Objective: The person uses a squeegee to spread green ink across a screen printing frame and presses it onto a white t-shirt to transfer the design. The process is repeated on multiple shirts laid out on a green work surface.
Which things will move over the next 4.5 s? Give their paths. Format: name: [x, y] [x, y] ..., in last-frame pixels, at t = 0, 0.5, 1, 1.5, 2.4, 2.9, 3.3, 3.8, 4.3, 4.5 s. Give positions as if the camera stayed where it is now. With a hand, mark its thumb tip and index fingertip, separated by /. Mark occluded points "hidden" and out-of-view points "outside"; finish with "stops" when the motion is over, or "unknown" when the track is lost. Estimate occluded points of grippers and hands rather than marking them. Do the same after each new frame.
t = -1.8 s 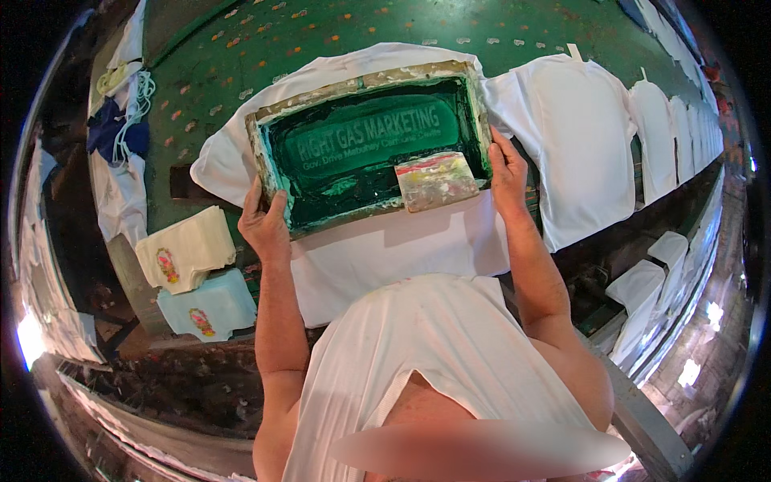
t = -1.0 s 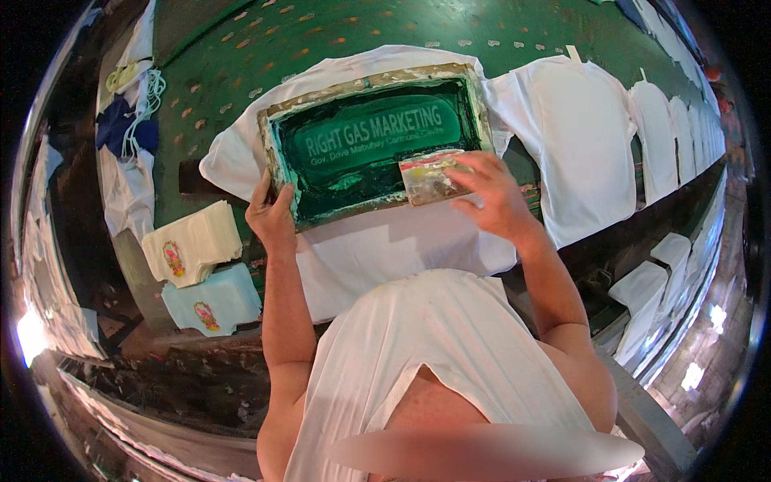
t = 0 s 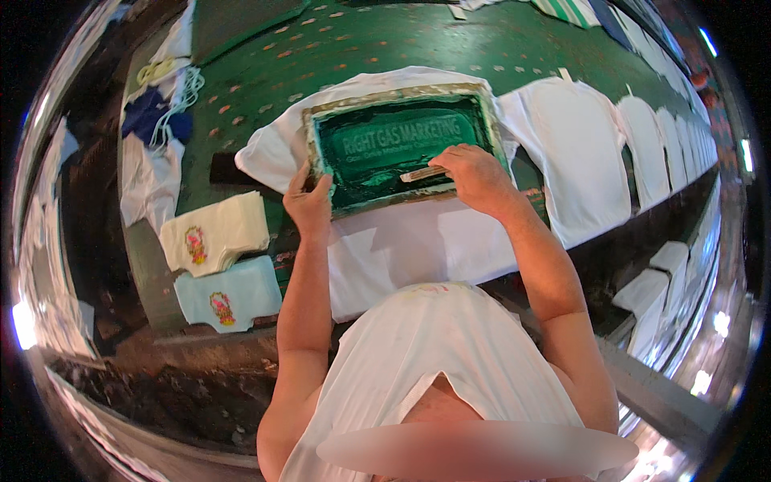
paint-stained squeegee: [429, 172] [363, 121] [400, 180] [426, 172] [454, 170] [476, 139] [405, 150] [402, 155] [371, 153] [388, 189]
left hand: [328, 176]/[311, 159] [330, 177]/[313, 163] [331, 178]/[311, 166] [356, 213]/[307, 177] [350, 213]/[302, 179] [361, 215]/[313, 171] stops
right hand: [454, 172]/[436, 165] [380, 119]/[358, 113] [425, 175]/[403, 168] [453, 172]/[431, 163] [483, 169]/[466, 156] [476, 150]/[478, 138] [415, 154]/[404, 138] [412, 151]/[388, 150] [396, 152]/[367, 146] [406, 187]/[382, 182]

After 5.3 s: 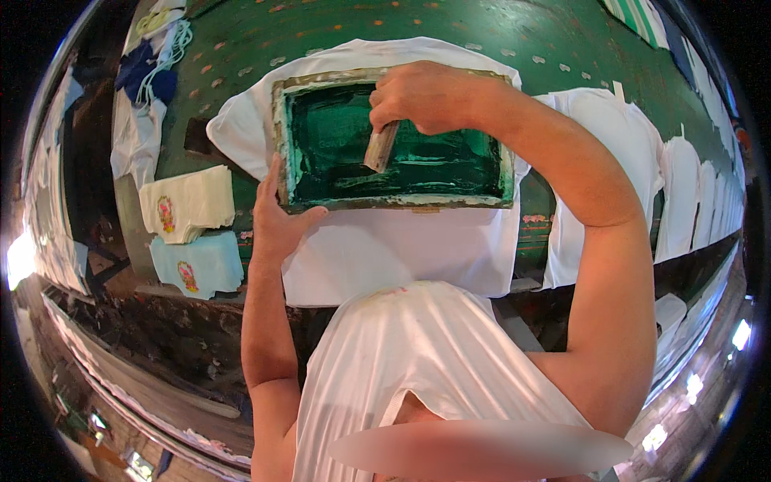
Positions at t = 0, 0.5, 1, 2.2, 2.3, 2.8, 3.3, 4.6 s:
wooden screen printing frame with green mesh: [393, 139] [390, 136] [393, 134] [381, 138] [382, 135] [386, 122] [401, 128] [603, 202]
paint-stained squeegee: [383, 140] [458, 161] [357, 117] [459, 163] [456, 173] [452, 186] [452, 187] [623, 239]
left hand: [321, 211]/[277, 155] [317, 212]/[274, 157] [329, 209]/[282, 152] [276, 157]/[269, 156] [281, 155]/[272, 156] [294, 149]/[282, 140] [281, 153]/[264, 142] [552, 216]/[536, 194]
right hand: [410, 111]/[388, 127] [489, 168]/[470, 159] [391, 116]/[370, 106] [483, 173]/[465, 165] [479, 188]/[461, 174] [485, 175]/[499, 149] [516, 156]/[507, 138] [648, 220]/[641, 205]

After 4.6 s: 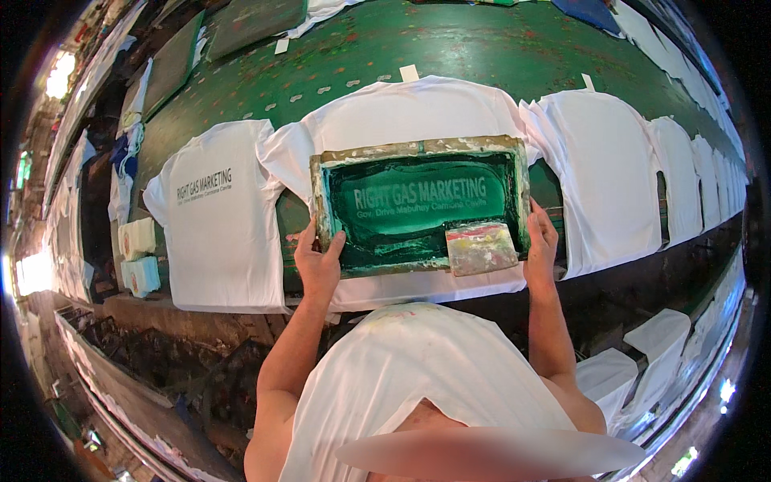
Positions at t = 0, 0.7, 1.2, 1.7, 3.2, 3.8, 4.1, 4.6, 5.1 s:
wooden screen printing frame with green mesh: [422, 206] [416, 171] [420, 170] [425, 160] [416, 168] [415, 169] [415, 167] [418, 164] [420, 159]
paint-stained squeegee: [481, 247] [478, 209] [482, 208] [489, 202] [474, 206] [474, 207] [472, 206] [475, 198] [475, 198]
left hand: [341, 234]/[321, 216] [339, 201]/[321, 185] [346, 203]/[326, 185] [358, 196]/[332, 176] [337, 198]/[323, 184] [336, 197]/[320, 184] [337, 194]/[320, 179] [340, 197]/[313, 174] [341, 203]/[310, 181]
right hand: [531, 213]/[526, 197] [525, 181]/[522, 167] [533, 181]/[532, 171] [542, 172]/[536, 163] [521, 177]/[519, 166] [519, 178]/[517, 166] [517, 176]/[517, 164] [550, 224]/[553, 207] [517, 239]/[515, 221]

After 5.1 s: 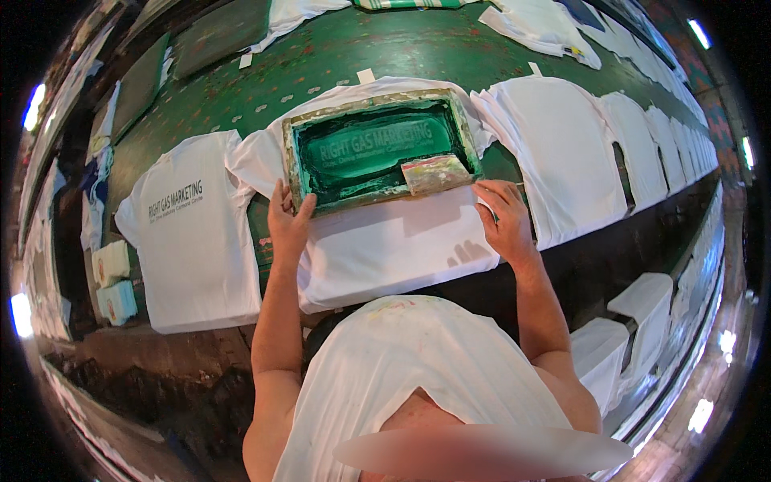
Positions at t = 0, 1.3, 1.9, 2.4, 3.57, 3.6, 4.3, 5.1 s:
wooden screen printing frame with green mesh: [381, 149] [378, 153] [375, 151] [376, 153] [377, 167] [378, 166] [376, 151] [380, 160]
paint-stained squeegee: [436, 175] [420, 166] [331, 135] [365, 174] [425, 163] [426, 168] [321, 137] [438, 149]
left hand: [311, 198]/[279, 182] [336, 217]/[289, 184] [342, 222]/[295, 183] [340, 224]/[293, 184] [332, 226]/[284, 195] [332, 226]/[284, 195] [341, 219]/[294, 182] [333, 223]/[287, 189]
right hand: [481, 206]/[477, 188] [442, 167]/[428, 155] [356, 132]/[334, 127] [395, 165]/[371, 159] [446, 167]/[427, 160] [447, 176]/[428, 168] [344, 129]/[322, 129] [460, 144]/[442, 144]

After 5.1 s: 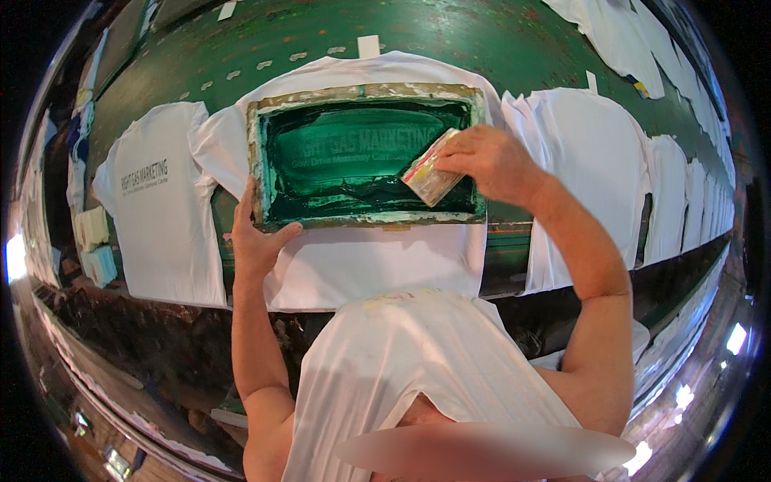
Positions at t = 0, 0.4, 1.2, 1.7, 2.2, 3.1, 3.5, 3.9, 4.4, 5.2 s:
wooden screen printing frame with green mesh: [366, 155] [367, 154] [369, 155] [366, 156] [367, 151] [383, 147] [372, 156] [373, 153] [372, 153] [379, 152]
paint-stained squeegee: [437, 167] [382, 184] [371, 159] [430, 184] [427, 204] [441, 212] [435, 212] [436, 209] [437, 213] [445, 211]
left hand: [299, 227]/[253, 180] [302, 227]/[255, 178] [305, 229]/[256, 177] [287, 204]/[249, 170] [274, 175]/[256, 158] [276, 184]/[262, 164] [280, 195]/[261, 168] [281, 188]/[263, 161] [279, 192]/[264, 164] [286, 191]/[268, 162]
right hand: [468, 167]/[444, 163] [416, 181]/[394, 172] [396, 142]/[370, 153] [459, 196]/[437, 184] [458, 202]/[470, 170] [502, 177]/[505, 149] [506, 179]/[507, 157] [512, 179]/[512, 159] [510, 185]/[513, 163] [518, 185]/[520, 163]

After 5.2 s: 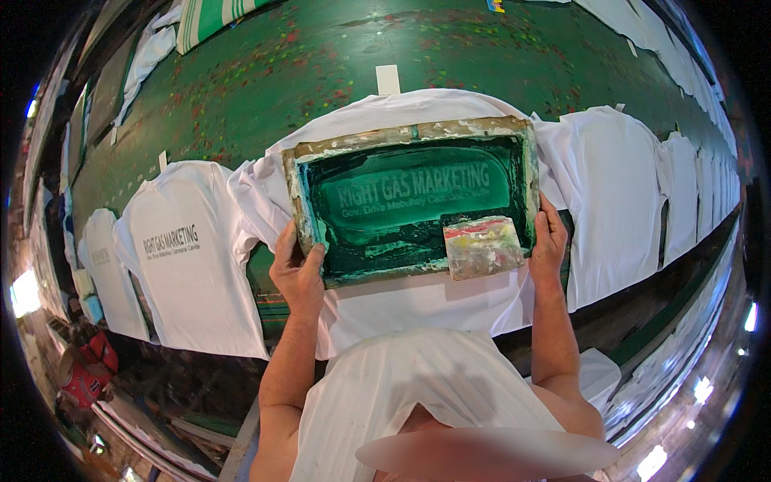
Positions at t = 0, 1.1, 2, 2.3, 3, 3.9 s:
wooden screen printing frame with green mesh: [412, 200] [420, 186] [407, 178] [408, 176] [411, 197] [417, 192]
paint-stained squeegee: [483, 247] [494, 236] [468, 222] [468, 221] [476, 242] [407, 239]
left hand: [318, 248]/[295, 220] [331, 237]/[309, 209] [308, 217]/[290, 189] [304, 218]/[287, 191] [311, 239]/[293, 213] [324, 228]/[300, 201]
right hand: [539, 211]/[535, 191] [556, 196]/[546, 179] [519, 179]/[515, 160] [517, 179]/[514, 161] [528, 205]/[526, 185] [442, 237]/[421, 227]

